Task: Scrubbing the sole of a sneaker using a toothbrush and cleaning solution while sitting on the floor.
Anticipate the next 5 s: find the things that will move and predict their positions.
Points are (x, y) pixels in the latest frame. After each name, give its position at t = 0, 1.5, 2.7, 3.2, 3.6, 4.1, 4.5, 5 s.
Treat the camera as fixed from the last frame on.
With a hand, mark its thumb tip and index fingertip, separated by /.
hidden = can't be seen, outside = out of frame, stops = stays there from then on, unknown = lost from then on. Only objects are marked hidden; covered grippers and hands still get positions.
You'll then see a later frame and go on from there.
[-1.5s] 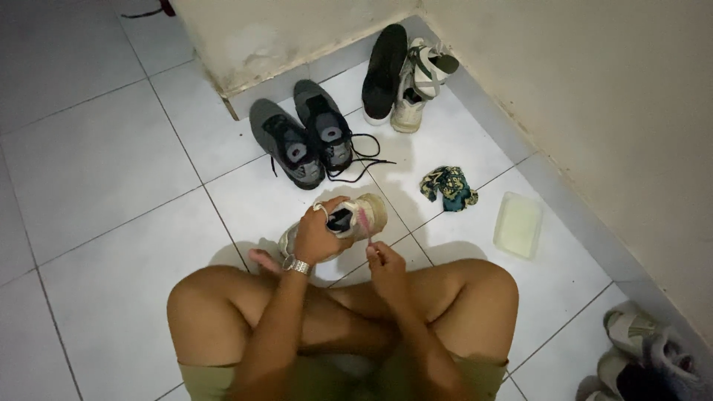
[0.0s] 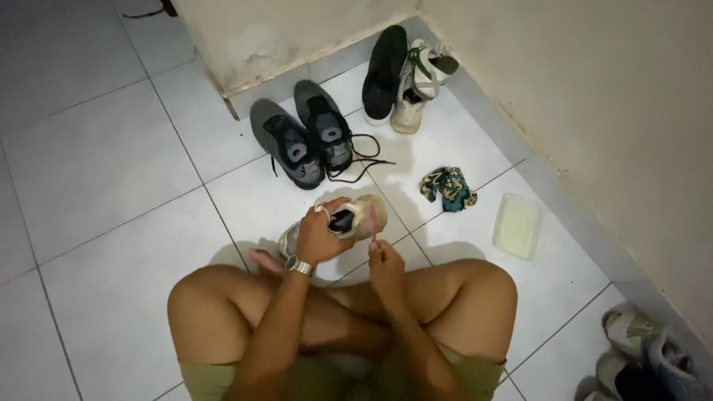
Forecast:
cream-white sneaker: (339, 224) (324, 206) stops
pink toothbrush: (373, 232) (368, 246) (353, 234) (358, 235) (356, 228) (362, 245) (359, 238) (355, 227)
left hand: (354, 235)/(349, 198) (343, 232)/(341, 203) (345, 229)/(330, 202) (345, 227)/(327, 201) (347, 231)/(330, 201) (348, 229)/(336, 203) (343, 224)/(326, 197) (346, 225)/(327, 196)
right hand: (376, 240)/(368, 253) (374, 258)/(371, 270) (358, 243)/(354, 255) (361, 248)/(358, 257) (360, 238)/(358, 250) (367, 258)/(364, 270) (362, 252)/(360, 261) (359, 238)/(356, 249)

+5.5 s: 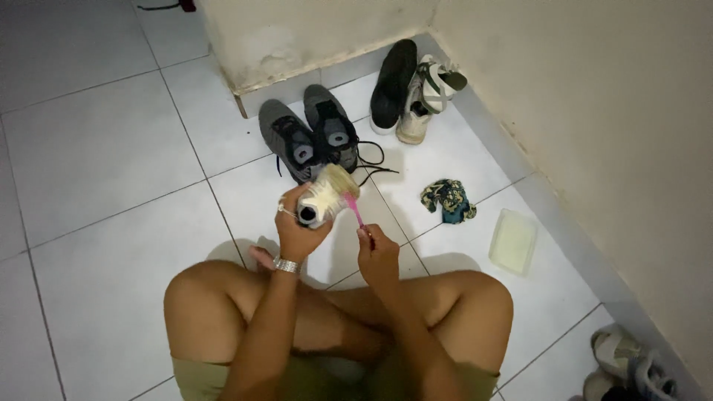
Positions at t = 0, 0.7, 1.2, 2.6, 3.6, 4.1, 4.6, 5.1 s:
cream-white sneaker: (324, 197) (313, 211) (316, 215) (317, 218) (308, 224) (293, 229) (305, 227) (323, 198)
pink toothbrush: (358, 215) (360, 245) (361, 252) (381, 274) (354, 251) (349, 265) (341, 251) (354, 242)
left hand: (330, 216)/(309, 186) (324, 256)/(342, 226) (322, 263)/(340, 233) (328, 263)/(352, 230) (347, 269)/(338, 241) (330, 261)/(292, 251) (317, 240)/(288, 230) (321, 218)/(305, 195)
right hand: (362, 226)/(360, 237) (364, 254)/(364, 263) (365, 257)/(365, 266) (389, 285)/(385, 300) (357, 266)/(359, 270) (355, 286)/(357, 287) (351, 262)/(349, 273) (365, 255)/(367, 261)

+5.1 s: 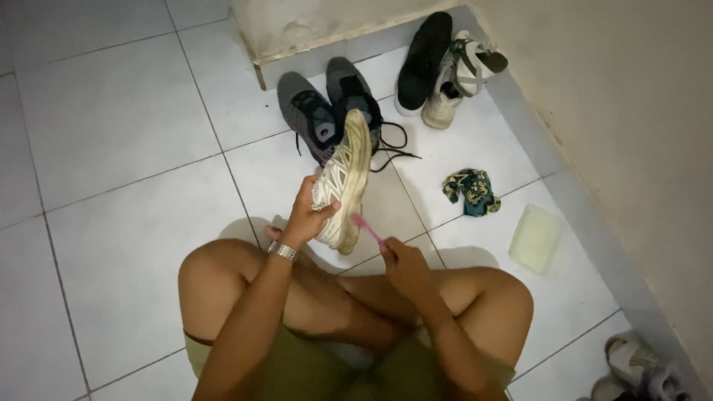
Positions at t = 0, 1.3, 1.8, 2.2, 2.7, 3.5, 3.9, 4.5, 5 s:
cream-white sneaker: (344, 184) (356, 207) (359, 208) (360, 211) (362, 214) (359, 211) stops
pink toothbrush: (372, 233) (380, 231) (365, 261) (380, 235) (358, 260) (376, 234) (371, 248) stops
left hand: (341, 204)/(326, 180) (349, 214)/(342, 193) (353, 220)/(345, 196) (352, 221)/(345, 201) (352, 220)/(345, 204) (346, 208)/(340, 199) stops
right hand: (383, 247)/(384, 253) (392, 241)/(392, 249) (388, 265)/(385, 263) (396, 248)/(394, 249) (378, 265)/(380, 268) (390, 247)/(391, 249) (392, 256)/(389, 261) (386, 254)/(389, 262) (384, 258)/(386, 267)

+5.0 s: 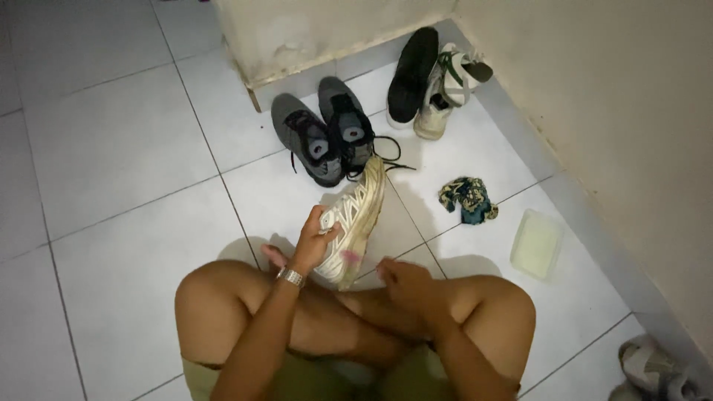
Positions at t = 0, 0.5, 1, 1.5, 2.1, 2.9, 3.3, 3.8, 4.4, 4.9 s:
cream-white sneaker: (351, 224) (352, 214) (352, 212) (352, 213) (352, 214) (364, 227) (365, 230) (366, 229) (362, 222) (360, 228)
pink toothbrush: (368, 263) (381, 235) (385, 228) (380, 240) (383, 238) (387, 228) (382, 234) (374, 242) (366, 243) (357, 253)
left hand: (339, 223)/(333, 215) (341, 221)/(332, 211) (343, 219)/(334, 211) (343, 218)/(332, 209) (343, 217)/(334, 208) (356, 233)/(348, 219) (354, 235)/(349, 222) (355, 237)/(348, 224) (342, 215)/(343, 216) (337, 216)/(338, 220)
right hand: (381, 270)/(385, 279) (390, 245)/(392, 257) (396, 242)/(397, 252) (391, 248)/(393, 257) (389, 250)/(391, 257) (393, 239)/(394, 246) (390, 243)/(392, 250) (382, 251)/(384, 259) (380, 254)/(383, 258) (379, 266)/(374, 261)

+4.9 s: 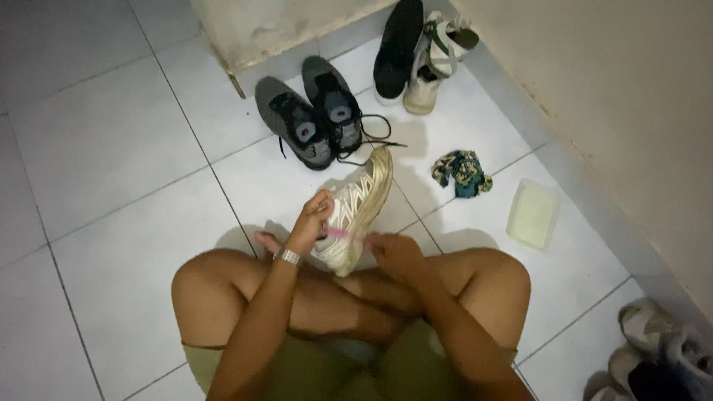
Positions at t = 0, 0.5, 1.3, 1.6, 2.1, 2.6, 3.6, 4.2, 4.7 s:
cream-white sneaker: (354, 212) (353, 207) (353, 214) (352, 210) (333, 205) (334, 204) (358, 195) (361, 206) (362, 204)
pink toothbrush: (352, 236) (355, 233) (388, 202) (385, 206) (386, 202) (379, 199) (369, 214) (352, 221) (342, 231)
left hand: (330, 200)/(331, 205) (329, 198)/(332, 199) (339, 208)/(340, 203) (341, 214)/(343, 207) (331, 230)/(338, 214) (291, 211)/(275, 189) (324, 220)/(323, 197) (333, 244)/(313, 194) (343, 233)/(324, 191)
right hand: (375, 247)/(371, 243) (373, 241)/(373, 245) (397, 214)/(394, 218) (393, 215)/(392, 221) (397, 219)/(397, 220) (390, 209)/(390, 215) (376, 232)/(372, 227) (364, 241)/(361, 244) (353, 244)/(352, 243)

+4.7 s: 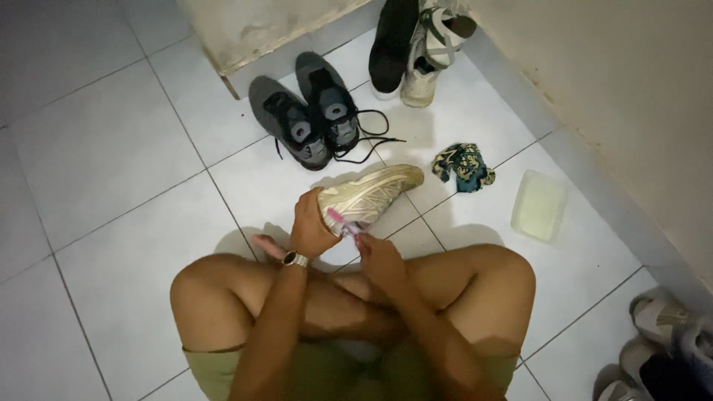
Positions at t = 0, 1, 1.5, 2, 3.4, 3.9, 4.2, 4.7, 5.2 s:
cream-white sneaker: (365, 198) (359, 190) (358, 188) (360, 186) (357, 181) stops
pink toothbrush: (346, 226) (363, 215) (374, 204) (376, 208) (380, 208) (375, 213) (378, 210) (365, 220) (359, 219)
right hand: (358, 239)/(357, 238) (373, 230)/(366, 227) (380, 221)/(376, 219) (382, 222)/(381, 220) (387, 223)/(384, 221) (384, 226)/(378, 228) (386, 224)/(383, 224) (374, 233)/(371, 228) (370, 237)/(369, 232)

